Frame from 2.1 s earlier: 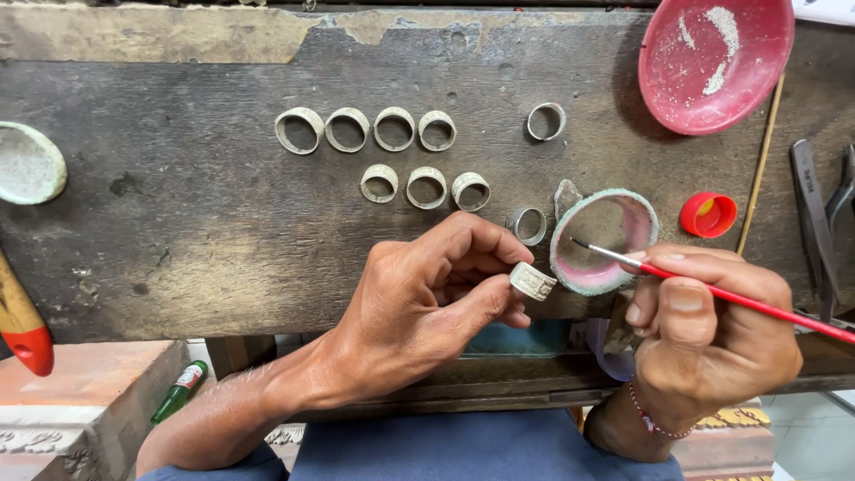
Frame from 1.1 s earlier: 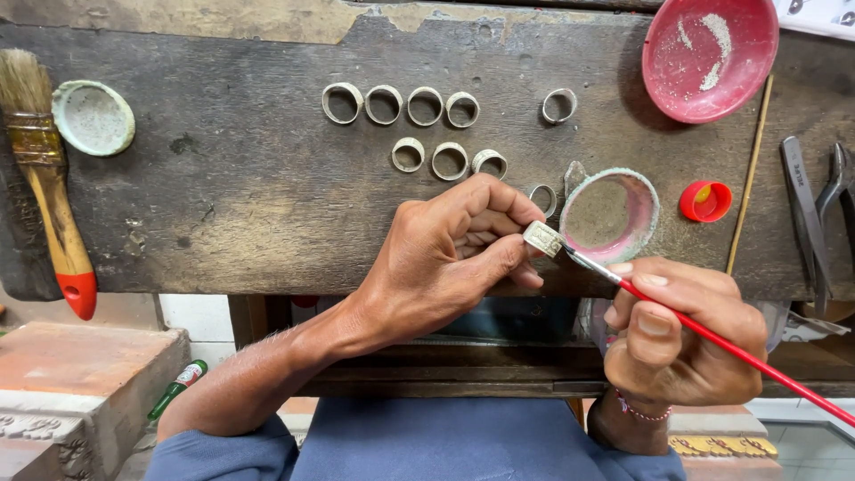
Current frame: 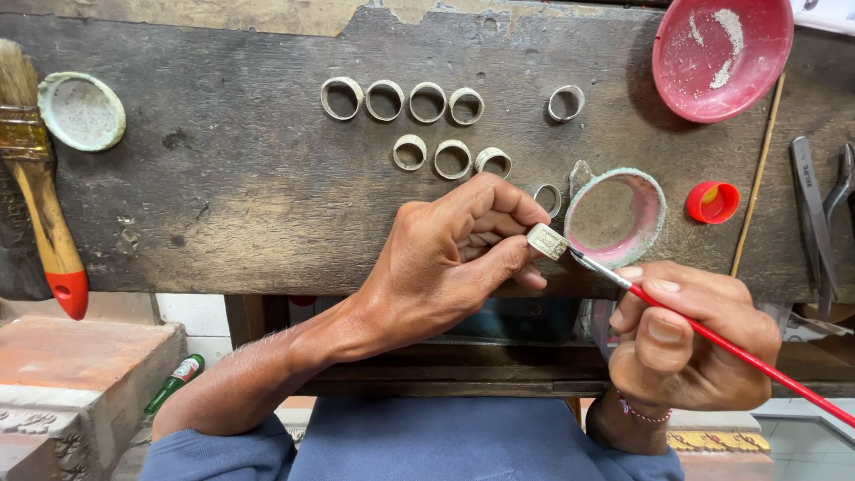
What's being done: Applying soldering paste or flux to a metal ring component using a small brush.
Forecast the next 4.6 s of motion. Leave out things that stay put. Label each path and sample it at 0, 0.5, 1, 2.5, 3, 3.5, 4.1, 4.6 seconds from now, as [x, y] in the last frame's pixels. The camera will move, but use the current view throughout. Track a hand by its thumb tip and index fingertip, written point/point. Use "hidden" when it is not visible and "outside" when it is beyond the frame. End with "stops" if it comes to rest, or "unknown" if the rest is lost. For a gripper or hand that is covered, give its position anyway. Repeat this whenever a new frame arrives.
thin red-handled brush: [712, 337] [709, 336] [709, 338] [704, 356] [703, 363] [726, 304] [724, 299] [722, 294]
right hand: [669, 314]/[672, 293] [661, 309]/[664, 291] [659, 312]/[660, 292] [655, 312]/[661, 312] [655, 317]/[658, 313] [668, 265]/[668, 251] [662, 255]/[662, 242] [663, 254]/[664, 241]

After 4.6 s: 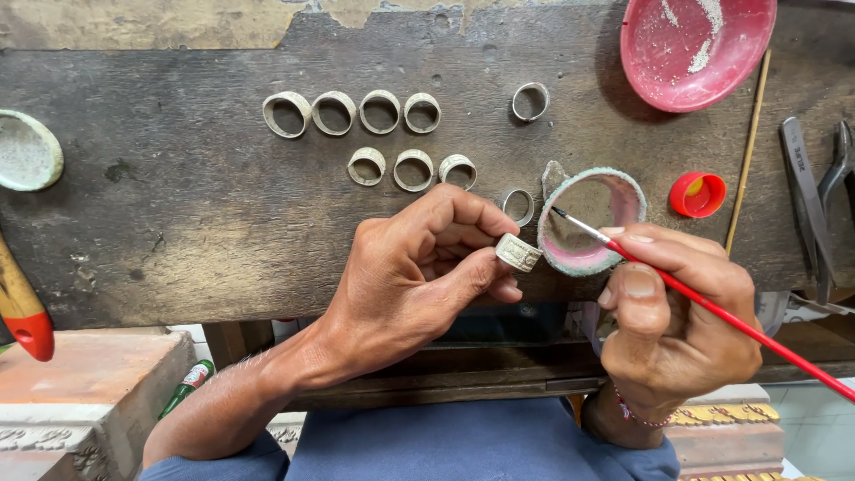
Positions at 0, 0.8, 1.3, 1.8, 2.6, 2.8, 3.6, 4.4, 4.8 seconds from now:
thin red-handled brush: [704, 302] [691, 376] [690, 379] [687, 377] [681, 374] [681, 373] [676, 374] [702, 347] [711, 309]
right hand: [641, 261]/[642, 246] [638, 330]/[641, 320] [628, 327]/[629, 315] [631, 326]/[630, 316] [631, 327]/[627, 317] [639, 331]/[643, 323] [629, 334]/[629, 321] [660, 316]/[664, 299] [647, 268]/[646, 249]

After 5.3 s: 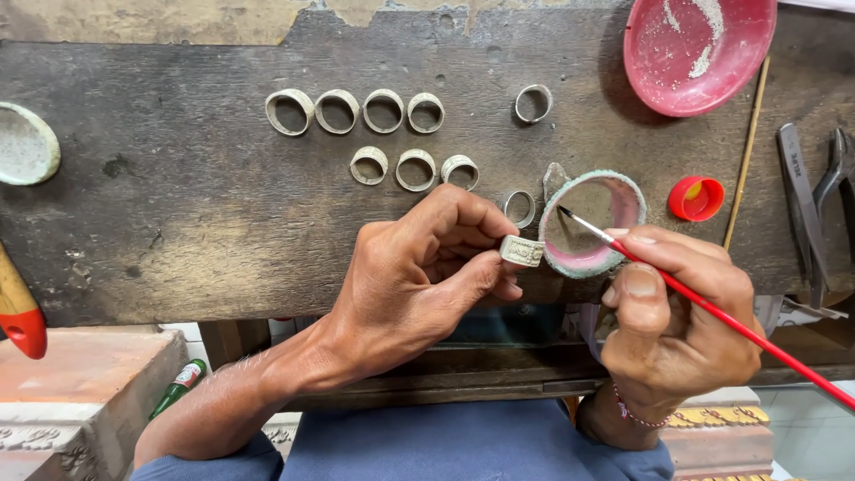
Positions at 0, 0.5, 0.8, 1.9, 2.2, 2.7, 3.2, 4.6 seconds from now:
thin red-handled brush: [707, 306] [703, 340] [684, 380] [686, 377] [687, 377] [685, 375] [685, 369] [714, 328]
right hand: [642, 261]/[646, 247] [663, 311]/[663, 293] [640, 336]/[639, 326] [635, 326]/[634, 316] [637, 328]/[635, 321] [636, 332]/[634, 318] [635, 326]/[633, 312] [641, 270]/[639, 257]

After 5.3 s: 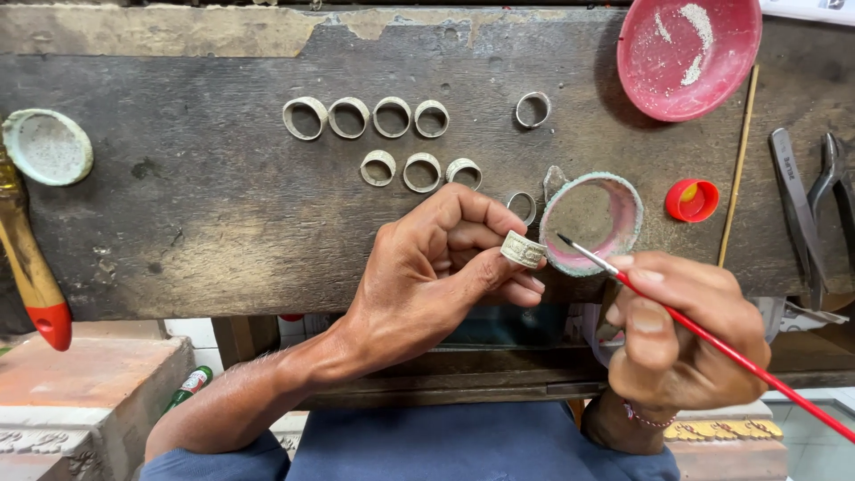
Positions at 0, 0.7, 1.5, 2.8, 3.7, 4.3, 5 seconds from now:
thin red-handled brush: [707, 337] [677, 385] [669, 381] [710, 310] [701, 314] [704, 356] [690, 375]
right hand: [647, 292]/[645, 280] [633, 337]/[632, 327] [619, 324]/[616, 321] [667, 281]/[666, 264] [633, 267]/[631, 252] [658, 323]/[664, 311] [630, 321]/[628, 317]

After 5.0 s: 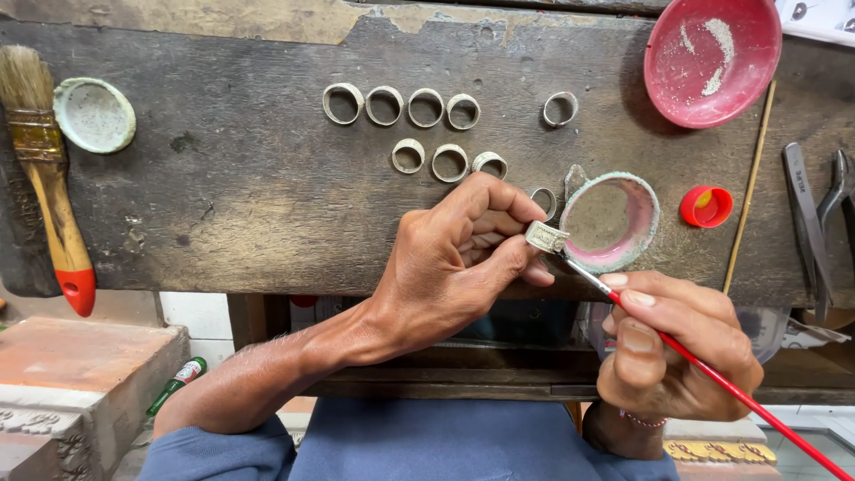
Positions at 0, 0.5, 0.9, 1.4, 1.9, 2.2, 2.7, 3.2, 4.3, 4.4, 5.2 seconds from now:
thin red-handled brush: [703, 366] [701, 363] [699, 363] [697, 364] [694, 363] [695, 361] [697, 360] [711, 339] [719, 288] [717, 287] [713, 344]
right hand: [646, 313]/[644, 310] [648, 317]/[644, 311] [651, 314]/[646, 310] [647, 316]/[642, 311] [648, 319]/[645, 311] [651, 315]/[648, 312] [650, 316]/[647, 307] [675, 313]/[679, 299] [670, 252]/[664, 251] [667, 253]/[665, 249] [676, 319]/[675, 302]

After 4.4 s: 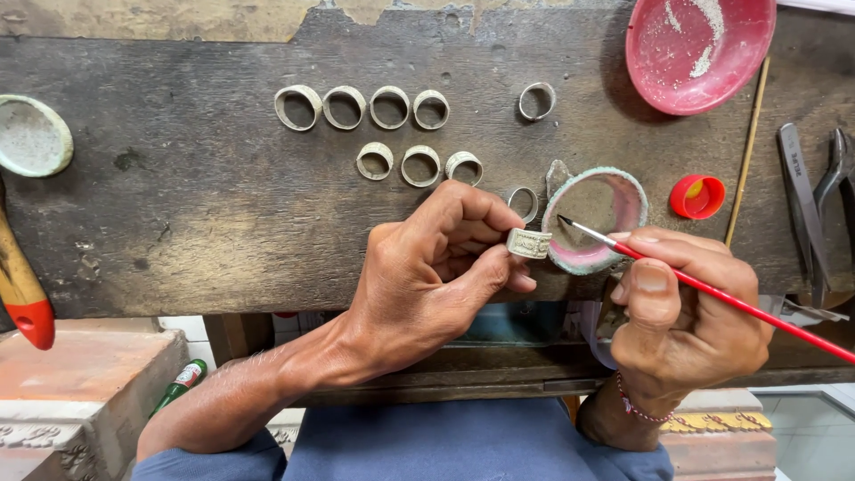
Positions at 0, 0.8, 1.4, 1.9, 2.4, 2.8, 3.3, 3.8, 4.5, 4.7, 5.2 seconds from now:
thin red-handled brush: [707, 289] [703, 355] stops
right hand: [653, 255]/[651, 248] [663, 330]/[662, 308] [646, 322]/[646, 303] [651, 324]/[651, 304] [648, 323]/[649, 302] [647, 327]/[646, 303] [652, 322]/[652, 304] [659, 331]/[660, 307] [647, 329]/[646, 305] [650, 325]/[648, 302] [659, 328]/[659, 306]

